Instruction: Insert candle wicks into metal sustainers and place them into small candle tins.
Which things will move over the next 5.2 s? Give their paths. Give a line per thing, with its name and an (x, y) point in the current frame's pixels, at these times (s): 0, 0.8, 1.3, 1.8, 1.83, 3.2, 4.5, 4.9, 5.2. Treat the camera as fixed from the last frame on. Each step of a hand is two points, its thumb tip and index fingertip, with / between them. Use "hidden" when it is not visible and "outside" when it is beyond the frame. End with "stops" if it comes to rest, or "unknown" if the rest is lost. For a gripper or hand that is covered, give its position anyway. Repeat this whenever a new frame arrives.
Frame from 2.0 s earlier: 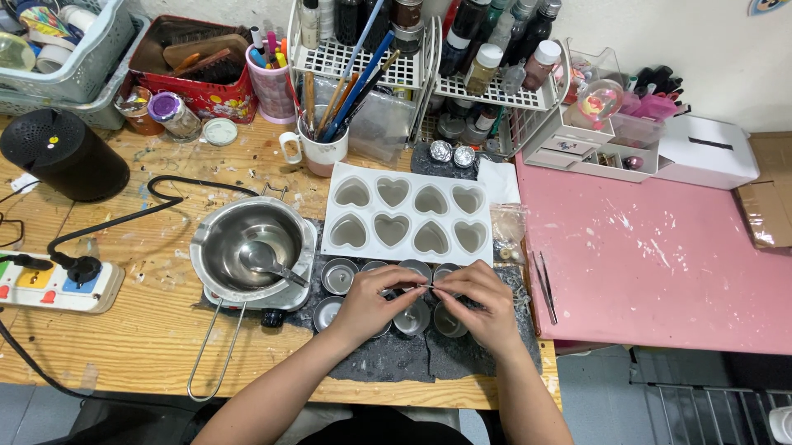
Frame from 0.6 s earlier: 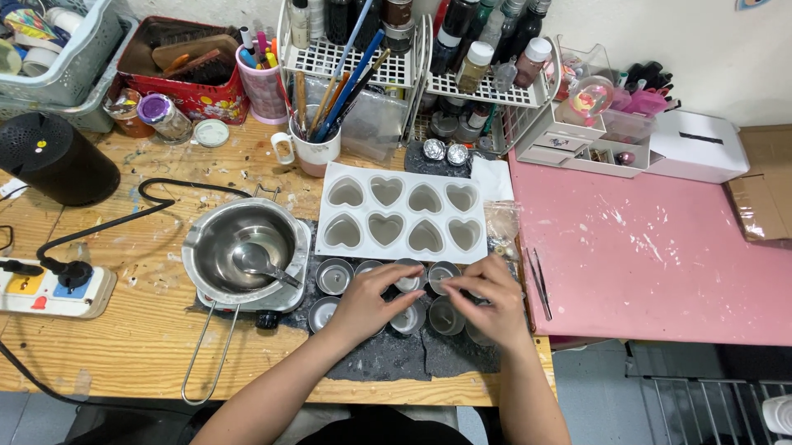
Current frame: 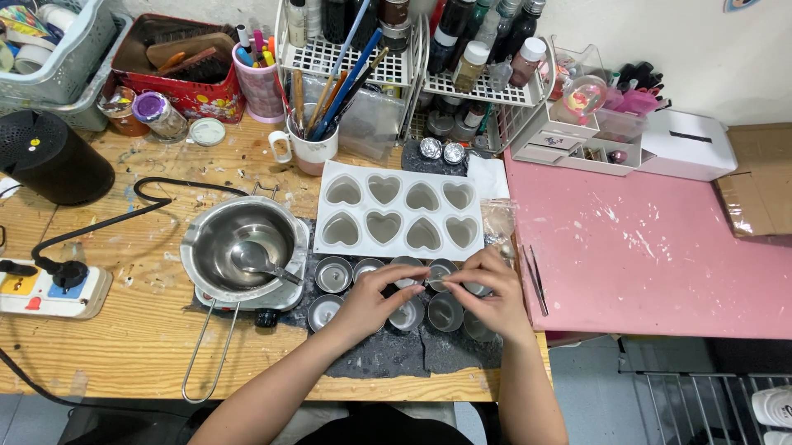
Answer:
candle wick with metal sustainer: (434, 281) (498, 250) (467, 231) (462, 231) stops
candle wick with metal sustainer: hidden hidden hidden hidden hidden hidden (496, 291) (445, 274) (441, 269)
left hand: (421, 292)/(428, 271) (419, 273)/(418, 255) (410, 273)/(405, 258) (411, 272)/(405, 255) (411, 272)/(404, 255) (410, 272)/(405, 253) (443, 302)/(447, 282) (435, 285)/(441, 269) (430, 276)/(436, 263)
right hand: (449, 288)/(449, 274) (504, 254)/(508, 246) (474, 233)/(476, 228) (465, 234)/(467, 229) (465, 234)/(466, 229) (488, 233)/(488, 224) (503, 301)/(507, 293) (456, 285)/(467, 276) (451, 277)/(455, 268)

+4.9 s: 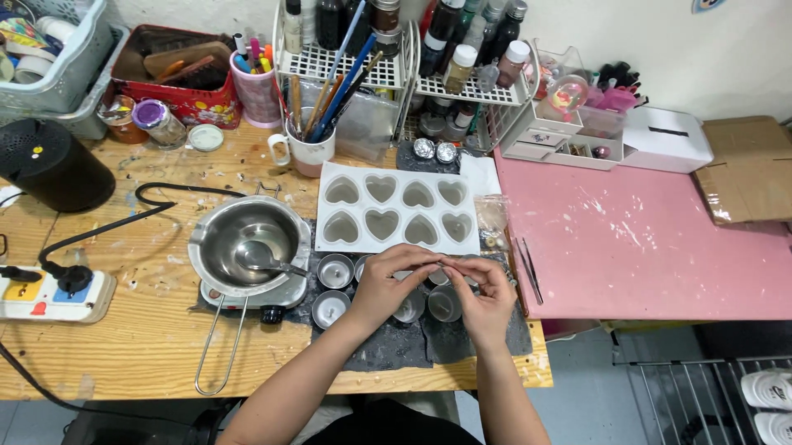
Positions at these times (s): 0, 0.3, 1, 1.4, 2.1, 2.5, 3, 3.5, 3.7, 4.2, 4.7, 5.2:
candle wick with metal sustainer: (441, 262) (437, 256) (438, 249) (433, 246) (416, 225) (415, 225) (416, 226) (416, 225) (415, 225) (415, 226) stops
left hand: (432, 271)/(437, 256) (426, 264)/(432, 251) (425, 260)/(430, 247) (423, 259)/(427, 243) (405, 261)/(403, 248) (406, 262)/(403, 247) (404, 261)/(402, 246) (404, 261)/(402, 247) (403, 261)/(401, 246) (403, 261)/(400, 247) (405, 261)/(401, 247) (411, 265)/(408, 247)
right hand: (451, 273)/(462, 263) (447, 263)/(450, 254) (447, 263)/(448, 249) (448, 253)/(447, 243) (423, 231)/(424, 227) (421, 232)/(424, 228) (422, 232)/(424, 227) (423, 231)/(423, 226) (423, 230)/(423, 225) (423, 231)/(423, 227) (466, 231)/(467, 223) (508, 300)/(508, 286)

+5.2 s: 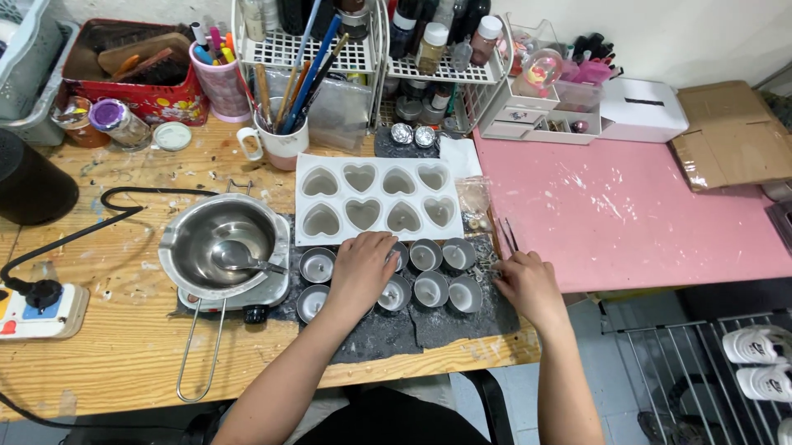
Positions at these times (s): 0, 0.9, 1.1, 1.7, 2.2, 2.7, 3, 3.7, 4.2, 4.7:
candle wick with metal sustainer: hidden (438, 267) (435, 264) (435, 265) (432, 264) (371, 220) (360, 214) stops
left hand: (397, 257)/(394, 239) (435, 277)/(436, 254) (429, 274)/(434, 254) (428, 277)/(434, 257) (408, 278)/(406, 246) (378, 269)/(366, 247) (377, 266)/(365, 241) stops
right hand: (497, 284)/(497, 270) (444, 275)/(448, 270) (447, 267)/(447, 262) (448, 268)/(446, 261) (448, 265)/(447, 257) (386, 221)/(385, 213) (373, 217)/(373, 211) stops

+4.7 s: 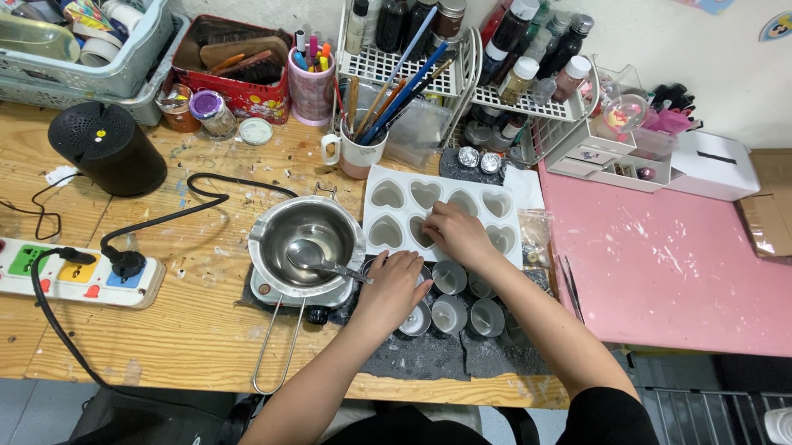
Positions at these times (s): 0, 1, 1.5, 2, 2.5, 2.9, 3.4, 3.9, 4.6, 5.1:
candle wick with metal sustainer: hidden hidden hidden hidden (559, 310) (477, 317) (470, 308) (470, 303) (469, 302) (466, 289)
left hand: (429, 284)/(419, 257) (429, 285)/(419, 258) (429, 284)/(425, 260) (431, 286)/(428, 263) (437, 285)/(437, 263) (470, 329)/(486, 305) (458, 314)/(466, 301) (457, 310)/(463, 296) (457, 308)/(461, 294) (454, 299)/(457, 284)
right hand: (428, 233)/(430, 229) (436, 233)/(435, 225) (570, 289)/(573, 282) (542, 311)/(546, 295) (548, 315)/(559, 299) (483, 321)/(494, 306) (472, 314)/(471, 304) (474, 311)/(474, 300) (476, 308)/(478, 297) (476, 297)/(479, 285)

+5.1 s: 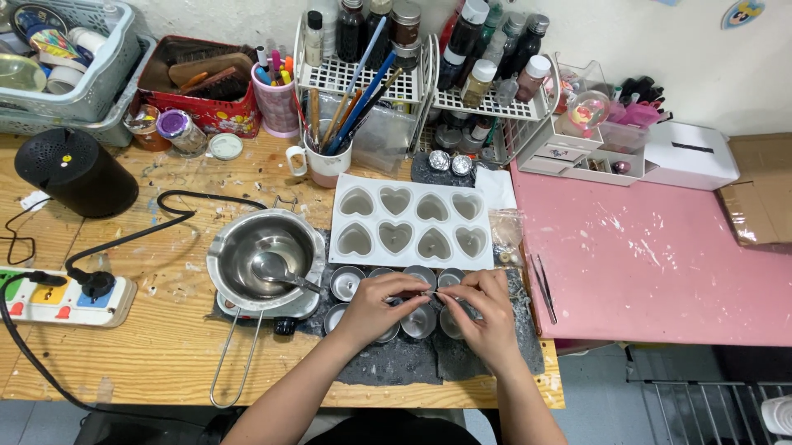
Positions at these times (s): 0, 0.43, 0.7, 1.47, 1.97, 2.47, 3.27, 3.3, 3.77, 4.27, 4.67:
candle wick with metal sustainer: (433, 293) (428, 278) (432, 246) (357, 198) stops
left hand: (425, 303)/(427, 287) (418, 287)/(419, 271) (406, 277)/(408, 260) (399, 286)/(392, 260) (400, 287)/(392, 260) (400, 287)/(392, 259) (400, 289)/(392, 259) (401, 289)/(392, 259) (400, 286)/(391, 259) (402, 285)/(401, 263) (407, 285)/(408, 267)
right hand: (444, 300)/(445, 288) (439, 283)/(438, 272) (441, 252)/(442, 243) (363, 200)/(362, 195) (361, 199)/(358, 195) (360, 199)/(358, 194) (360, 200)/(359, 194) (360, 200)/(359, 194) (423, 206)/(422, 194) (519, 282)/(518, 277) (513, 285)/(514, 274)

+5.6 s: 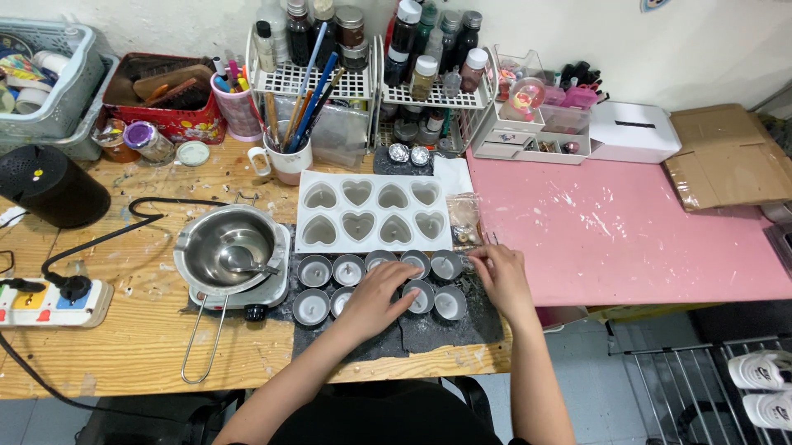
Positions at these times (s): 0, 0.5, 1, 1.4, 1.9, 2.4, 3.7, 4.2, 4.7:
candle wick with metal sustainer: (464, 252) (427, 281) (419, 271) (416, 216) (392, 191) stops
left hand: (419, 295)/(420, 268) (420, 288)/(425, 276) (410, 277)/(415, 266) (384, 262)/(382, 246) (374, 261)/(372, 246) (373, 260)/(372, 247) (375, 260)/(373, 245) (376, 261)/(376, 246) (386, 266)/(389, 253)
right hand: (470, 263)/(472, 258) (432, 287)/(434, 279) (426, 276)/(427, 266) (423, 223)/(425, 216) (397, 196)/(397, 192) (397, 195)/(398, 192) (397, 196)/(398, 192) (467, 218)/(469, 211) (482, 271)/(477, 262)

